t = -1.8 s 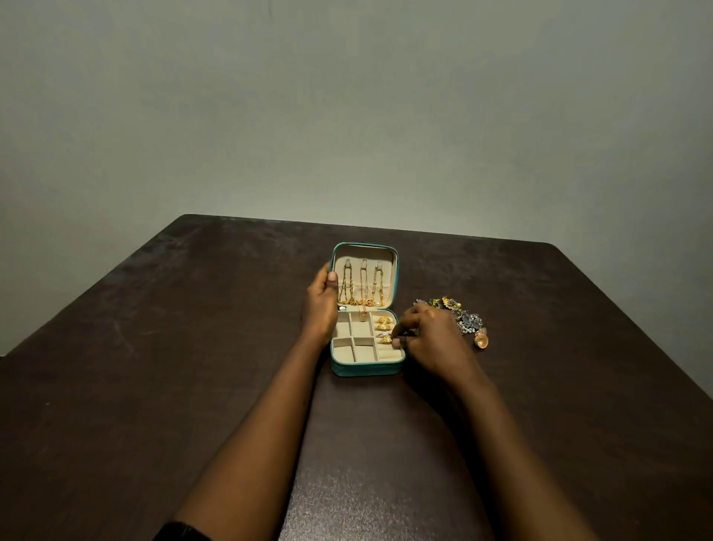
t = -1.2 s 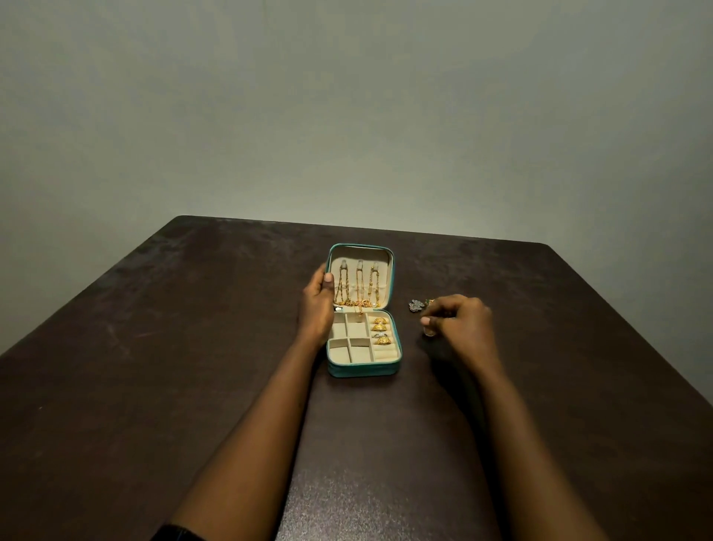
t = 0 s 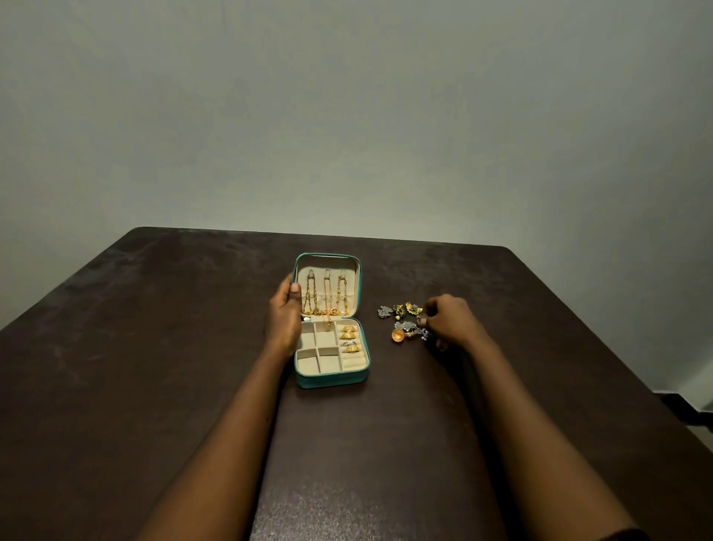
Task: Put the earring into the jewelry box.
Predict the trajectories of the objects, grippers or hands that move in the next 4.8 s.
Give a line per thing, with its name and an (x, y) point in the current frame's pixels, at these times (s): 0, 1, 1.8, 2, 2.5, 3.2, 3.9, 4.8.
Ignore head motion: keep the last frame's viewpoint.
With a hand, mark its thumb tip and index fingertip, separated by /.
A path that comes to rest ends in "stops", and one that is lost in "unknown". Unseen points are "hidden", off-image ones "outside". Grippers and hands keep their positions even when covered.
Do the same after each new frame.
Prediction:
gold ring: (423, 316) (405, 298) (381, 319) (382, 330) (371, 338) (358, 347) (350, 353) (351, 357)
right hand: (424, 318)/(425, 322) (405, 315)/(401, 299) (386, 330)/(380, 320) (380, 330)/(372, 321) (377, 342)/(359, 330) (361, 330)/(349, 331) (352, 342)/(348, 335) (356, 355)/(357, 347)

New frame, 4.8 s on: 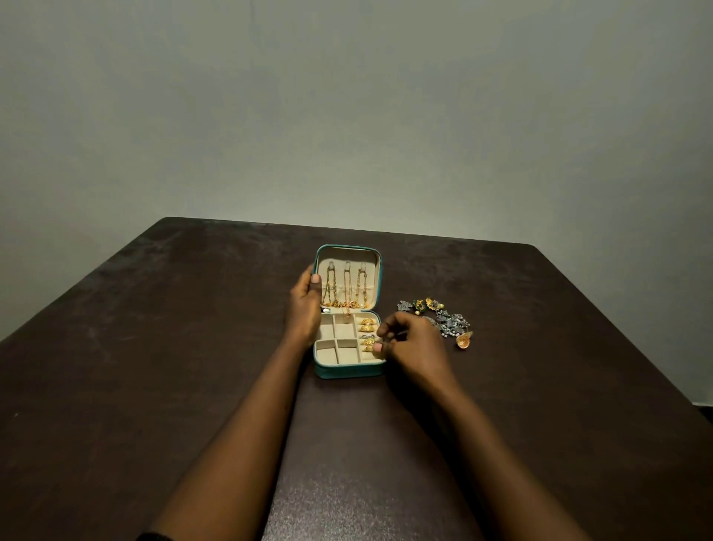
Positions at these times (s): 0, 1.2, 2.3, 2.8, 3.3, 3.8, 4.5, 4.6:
green and gold earring: (420, 306) (420, 306) (420, 306) (420, 306) (421, 302) (424, 284) stops
green and gold earring: (435, 305) (435, 305) (435, 305) (435, 305) (434, 306) (433, 292) (436, 291) (439, 285)
left hand: (314, 274)/(323, 264) (315, 282)/(321, 270) (409, 287)/(411, 275) (427, 306)/(413, 296) (421, 305)/(417, 293) (430, 297)/(425, 279) (421, 285)/(426, 274) (424, 281)/(428, 271)
right hand: (375, 346)/(376, 338) (369, 354)/(376, 342) (453, 300)/(449, 303) (455, 307)/(449, 304) (442, 294)/(441, 297) (431, 297)/(427, 299) (436, 290)/(432, 285) (439, 284)/(434, 278)

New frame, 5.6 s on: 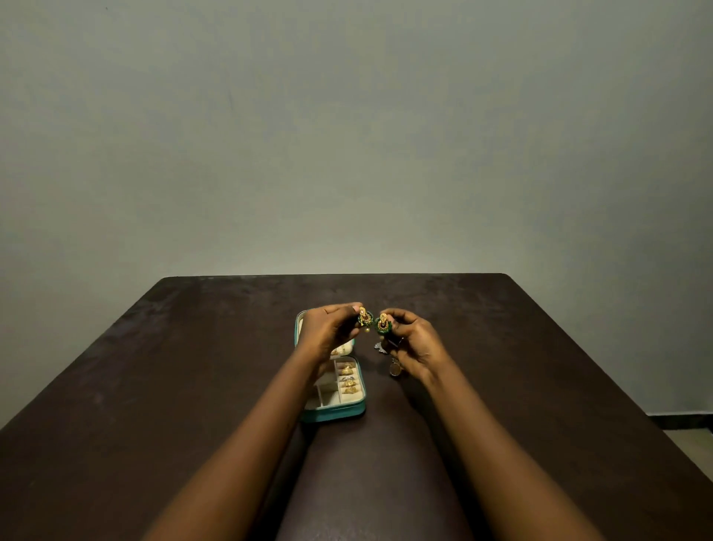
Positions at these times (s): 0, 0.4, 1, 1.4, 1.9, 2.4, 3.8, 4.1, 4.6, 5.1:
green and gold earring: (364, 320) (333, 340) (304, 361) (304, 372) (306, 374) (304, 376) hidden (305, 377) stops
green and gold earring: (383, 323) (351, 339) (314, 366) (314, 374) (313, 373) (310, 375) hidden (311, 374) stops
gold bell earring: (396, 368) (396, 368) (396, 368) (396, 368) (396, 368) (396, 368) (396, 368) (396, 368) (396, 368) (443, 368)
left hand: (358, 311)/(363, 308) (327, 328)/(330, 327) (299, 351)/(302, 350) (303, 357)/(306, 357) (302, 362)/(302, 361) (300, 365)/(301, 363) (358, 346)/(359, 342) (383, 350)/(390, 347) (409, 354)/(406, 351) (410, 355)/(408, 350)
right hand: (386, 329)/(380, 315) (355, 340)/(349, 329) (322, 364)/(317, 361) (321, 362)/(309, 361) (322, 361)/(319, 359) (318, 356)/(315, 355) (371, 344)/(366, 342) (432, 342)/(426, 342) (440, 357)/(441, 355) (434, 358)/(432, 360)

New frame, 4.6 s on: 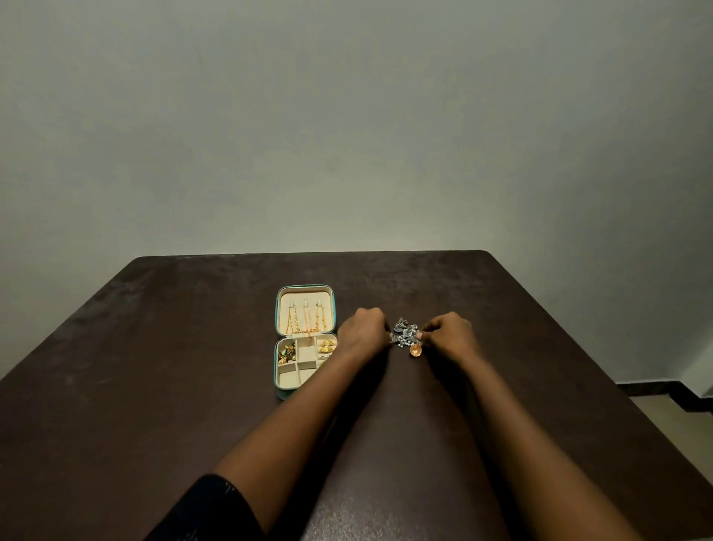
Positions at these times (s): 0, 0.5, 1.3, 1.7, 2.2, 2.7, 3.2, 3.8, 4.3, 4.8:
gold bell earring: hidden hidden (384, 325) (362, 309) (323, 308) (306, 315) (301, 344) (303, 350) stops
gold bell earring: (417, 348) (409, 344) (401, 323) (381, 311) (345, 307) (321, 318) (311, 347) (310, 350) stops
left hand: (389, 331)/(387, 328) (390, 332)/(389, 327) (376, 312)/(379, 316) (353, 295)/(362, 299) (317, 300)/(325, 301) (298, 305)/(305, 308) (292, 329)/(296, 334) (299, 335)/(299, 335) (295, 338)/(296, 332) (295, 342)/(298, 336)
right hand: (419, 334)/(421, 331) (414, 334)/(412, 336) (408, 313)/(407, 311) (386, 298)/(386, 297) (347, 301)/(348, 295) (326, 309)/(323, 305) (310, 329)/(309, 332) (318, 332)/(321, 328) (328, 328)/(318, 327) (317, 336)/(307, 332)

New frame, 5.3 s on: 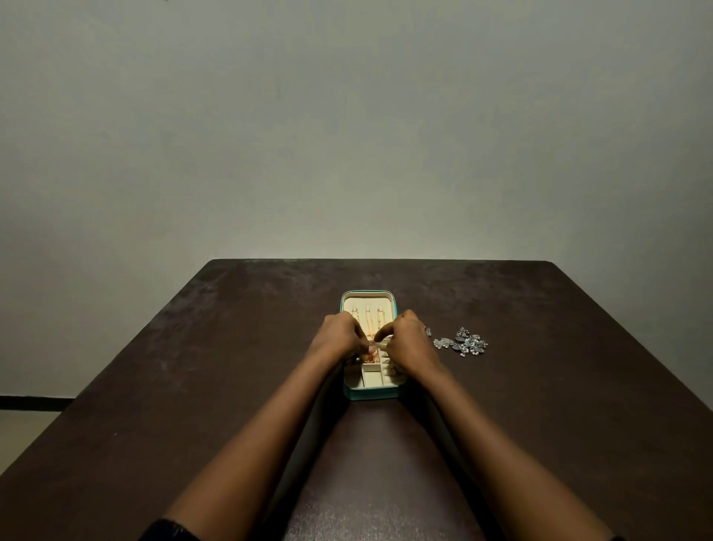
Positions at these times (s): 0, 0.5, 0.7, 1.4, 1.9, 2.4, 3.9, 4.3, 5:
silver filigree earring: (428, 331) (428, 331) (428, 331) hidden hidden (439, 320) (386, 318) (368, 330) (367, 362)
silver filigree earring: (443, 344) (443, 344) (443, 344) (442, 342) (453, 326) (456, 314) (404, 319) (388, 329) (373, 364)
left hand: (368, 348)/(363, 344) (412, 323)/(410, 319) (413, 318)/(419, 312) (421, 323)/(419, 319) (427, 321)/(423, 318) (438, 315)/(439, 318) (382, 315)/(385, 308) (364, 327)/(367, 321) (366, 351)/(364, 350)
right hand: (385, 339)/(377, 331) (455, 326)/(446, 321) (463, 331)/(459, 328) (447, 330)/(456, 335) (453, 314)/(450, 318) (460, 311)/(457, 309) (398, 319)/(399, 310) (384, 330)/(382, 322) (376, 363)/(383, 357)

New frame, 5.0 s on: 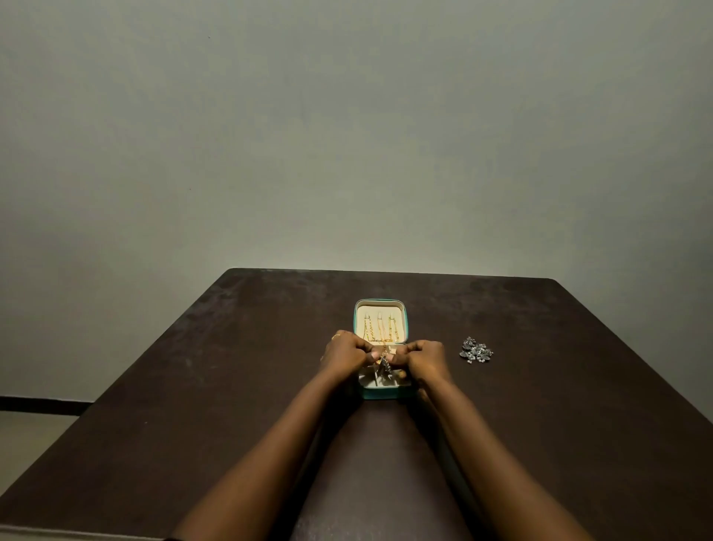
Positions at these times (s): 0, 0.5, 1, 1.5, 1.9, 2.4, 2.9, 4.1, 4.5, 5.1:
silver filigree earring: (380, 364) (380, 377) (380, 379) hidden hidden hidden hidden hidden hidden hidden
silver dangling earring: (470, 346) (470, 346) (470, 346) (470, 346) (470, 346) (470, 346) (470, 346) (461, 338) (458, 333) (456, 319)
silver dangling earring: (481, 355) (481, 355) (481, 355) (481, 355) (481, 355) (481, 355) (481, 355) (481, 355) (472, 343) (495, 303)
left hand: (379, 354)/(376, 353) (380, 361)/(374, 357) (378, 365)/(381, 360) (383, 358)/(380, 359) (381, 362)/(382, 357) (404, 350)/(410, 342) (454, 342)/(458, 338) (462, 322)/(463, 327) (457, 313)/(461, 320) (454, 301)/(460, 306)
right hand: (388, 365)/(395, 359) (399, 361)/(396, 360) (396, 368)/(388, 364) (391, 368)/(386, 366) (395, 370)/(387, 368) (415, 360)/(416, 354) (498, 343)/(490, 340) (491, 339)/(490, 338) (473, 343)/(474, 344) (498, 284)/(501, 288)

